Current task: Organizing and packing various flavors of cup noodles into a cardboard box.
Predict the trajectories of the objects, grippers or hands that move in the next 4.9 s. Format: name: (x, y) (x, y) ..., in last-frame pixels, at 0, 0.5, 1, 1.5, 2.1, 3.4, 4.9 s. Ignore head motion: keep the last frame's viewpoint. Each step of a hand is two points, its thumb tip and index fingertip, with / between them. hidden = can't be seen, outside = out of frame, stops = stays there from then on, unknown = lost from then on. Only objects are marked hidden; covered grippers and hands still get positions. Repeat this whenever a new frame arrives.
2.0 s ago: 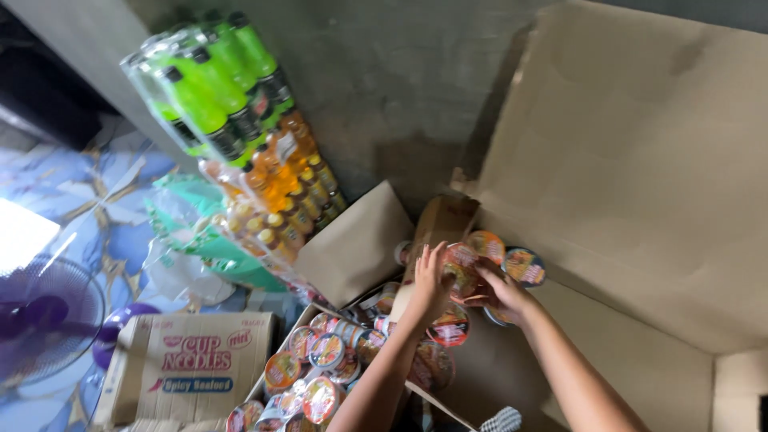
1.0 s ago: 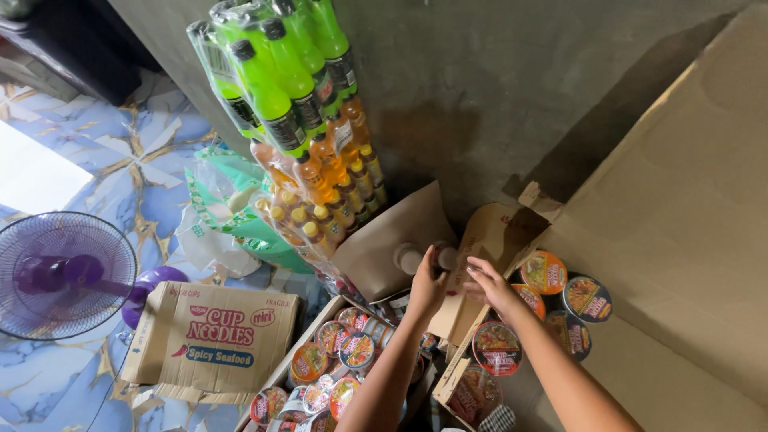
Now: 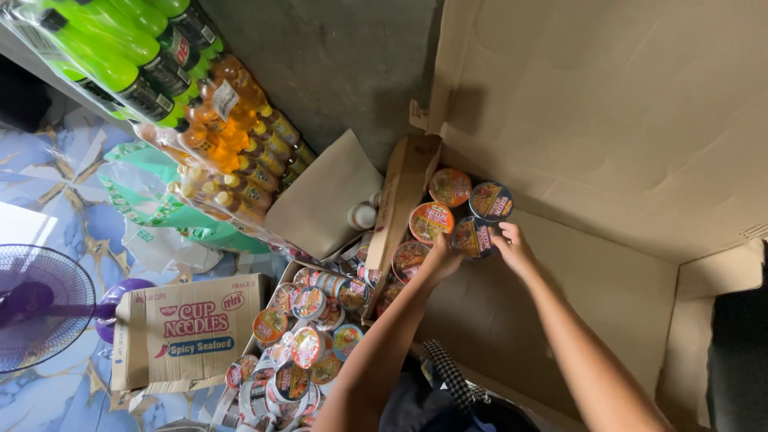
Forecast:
dark-lidded noodle cup stack: (473, 239) (473, 254) (481, 258) (412, 221) (324, 224) hidden hidden
red-lidded noodle cup stack: (410, 260) (410, 260) (410, 260) (410, 260) (410, 260) (406, 262) (406, 239)
left hand: (471, 249)/(448, 229) (467, 249)/(437, 226) (473, 259)/(461, 238) (419, 228)/(401, 193) (331, 230)/(321, 205) (399, 250)/(388, 238) (399, 241)/(384, 214)
right hand: (492, 233)/(502, 221) (491, 246)/(492, 239) (493, 249)/(486, 250) (436, 215)/(424, 213) (350, 214)/(351, 208) (426, 246)/(427, 240) (428, 239)/(425, 236)

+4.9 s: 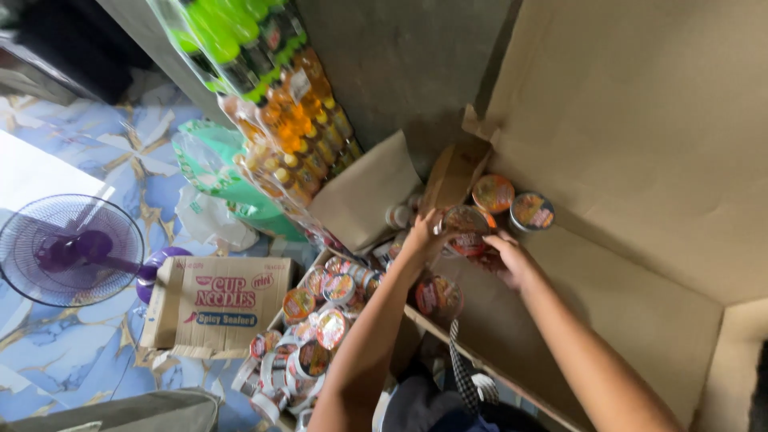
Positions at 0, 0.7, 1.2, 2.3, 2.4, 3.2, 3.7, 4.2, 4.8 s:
red-lidded noodle cup stack: (466, 233) (392, 222) (395, 227) hidden hidden hidden hidden hidden hidden
red-lidded noodle cup stack: (437, 295) (437, 295) (437, 295) (436, 295) (438, 297) (468, 302) (462, 271) (392, 226) (385, 206)
left hand: (458, 234)/(446, 207) (387, 227)/(374, 203) (389, 223)/(374, 207) (430, 265)/(428, 253) (428, 267)/(429, 254) (459, 300)/(452, 279) (465, 267)/(464, 242) (397, 234)/(377, 214) (384, 204)/(369, 192)
right hand: (486, 237)/(481, 234) (402, 219)/(399, 215) (406, 217)/(405, 212) (450, 293)/(456, 284) (447, 300)/(455, 292) (494, 299)/(487, 289) (475, 258)/(463, 260) (411, 217)/(407, 212) (409, 196)/(407, 194)

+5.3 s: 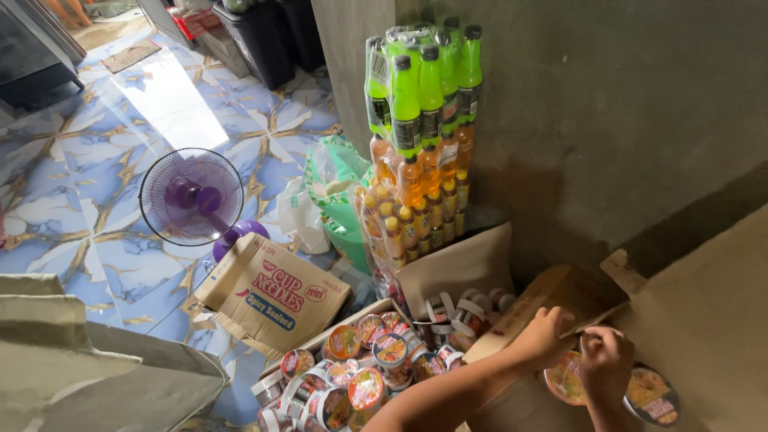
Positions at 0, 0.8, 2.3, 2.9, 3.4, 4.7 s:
dark-lidded noodle cup stack: (650, 396) (621, 374) (597, 373) (482, 303) (477, 277) hidden
orange-lidded noodle cup stack: (566, 378) (566, 378) (566, 378) (566, 378) (566, 378) (539, 345)
left hand: (580, 343)/(571, 318) (568, 412)/(577, 395) (616, 403)/(611, 352) (479, 314)/(476, 277) (481, 275)/(473, 252) (536, 355)/(513, 332)
right hand: (588, 334)/(591, 329) (568, 405)/(572, 377) (615, 379)/(595, 382) (503, 296)/(496, 292) (503, 276)/(502, 271) (549, 363)/(564, 342)

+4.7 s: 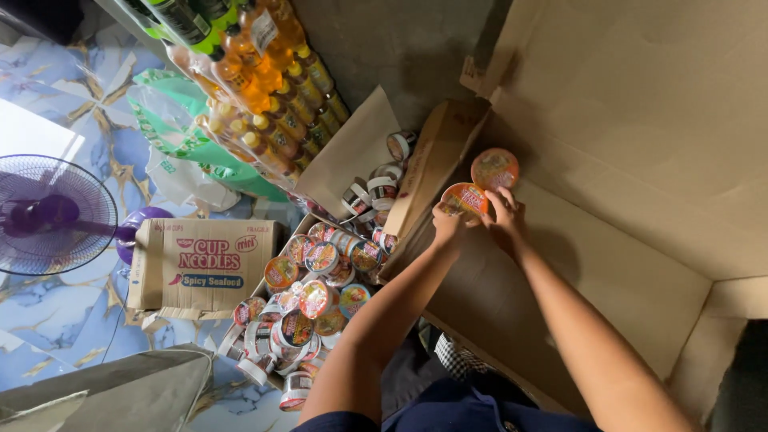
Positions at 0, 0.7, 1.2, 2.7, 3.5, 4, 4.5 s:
orange-lidded noodle cup stack: (464, 203) (495, 211) (433, 173) hidden hidden hidden hidden
orange-lidded noodle cup stack: (494, 169) (494, 169) (494, 169) (502, 156) (512, 190) (468, 171) (393, 140)
left hand: (468, 211)/(443, 201) (489, 214)/(478, 195) (445, 185)/(413, 154) (517, 191)/(500, 174) (505, 185)/(491, 174) (471, 171)/(440, 146) (394, 148)/(377, 135)
right hand: (481, 213)/(487, 188) (513, 198)/(511, 211) (454, 162)/(448, 165) (536, 147)/(539, 140) (530, 184)/(522, 190) (491, 167)/(483, 173) (424, 154)/(424, 135)

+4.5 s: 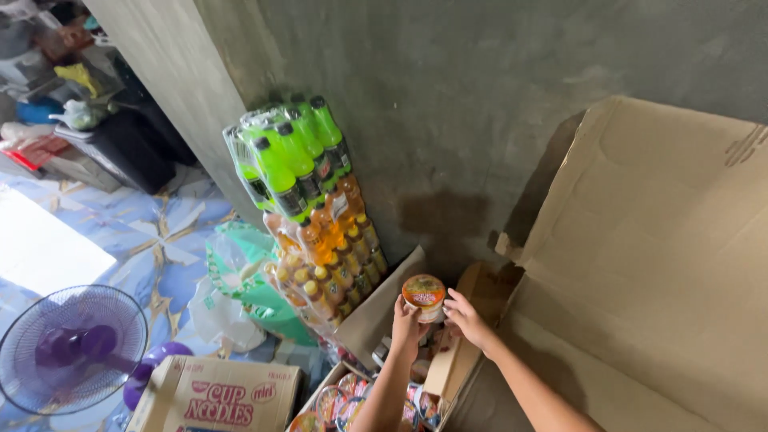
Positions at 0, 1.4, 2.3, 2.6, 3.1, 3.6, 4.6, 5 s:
Batchoy Cup Noodles cardboard box: (612, 342) (721, 422) outside outside outside outside outside outside
left hand: (423, 302)/(408, 289) (563, 208)/(561, 178) (462, 314)/(447, 321) (465, 381)/(465, 367) (427, 375)/(437, 375) (447, 402)/(439, 377) (470, 355)/(472, 362) (546, 360)/(561, 335)
right hand: (450, 310)/(449, 292) outside outside outside outside outside outside outside

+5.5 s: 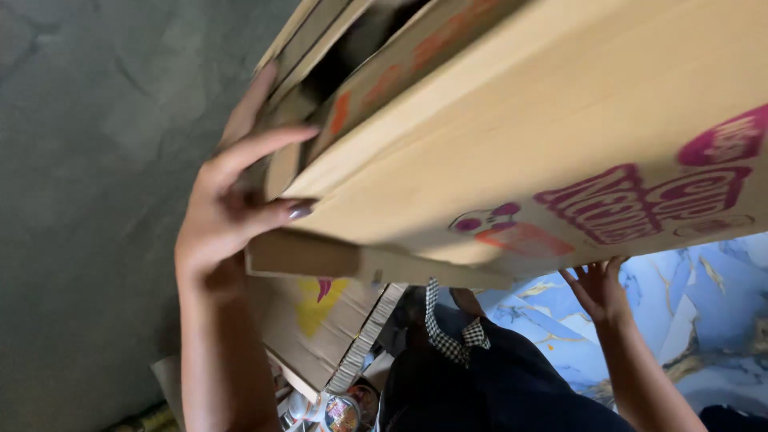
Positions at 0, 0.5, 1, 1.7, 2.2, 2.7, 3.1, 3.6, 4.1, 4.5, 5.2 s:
Batchoy Cup Noodles cardboard box: (540, 156) (733, 124) outside outside outside (764, 87) (519, 280) stops
Spicy Hot Beef Cup Noodles cardboard box: (324, 324) (324, 324) (324, 324) (324, 324) (324, 324) (324, 324) (324, 324) (324, 324) (331, 272) (322, 286) (303, 302)
left hand: (305, 217)/(302, 145) outside outside (636, 57)/outside (619, 80)/outside (600, 59)/outside (593, 94)/outside (418, 178)/(384, 146) (329, 369)/(312, 372) (320, 398)/(323, 391) (151, 293)/(119, 284)
right hand: (628, 253)/(592, 231) (633, 226)/(598, 207) (621, 226)/(581, 217) (652, 214)/(615, 221) (664, 209)/(633, 219) (658, 200)/(641, 211) (629, 208)/(617, 222) (522, 246)/(519, 243) (449, 262)/(445, 268) (429, 262)/(426, 265) (414, 316)/(406, 313)

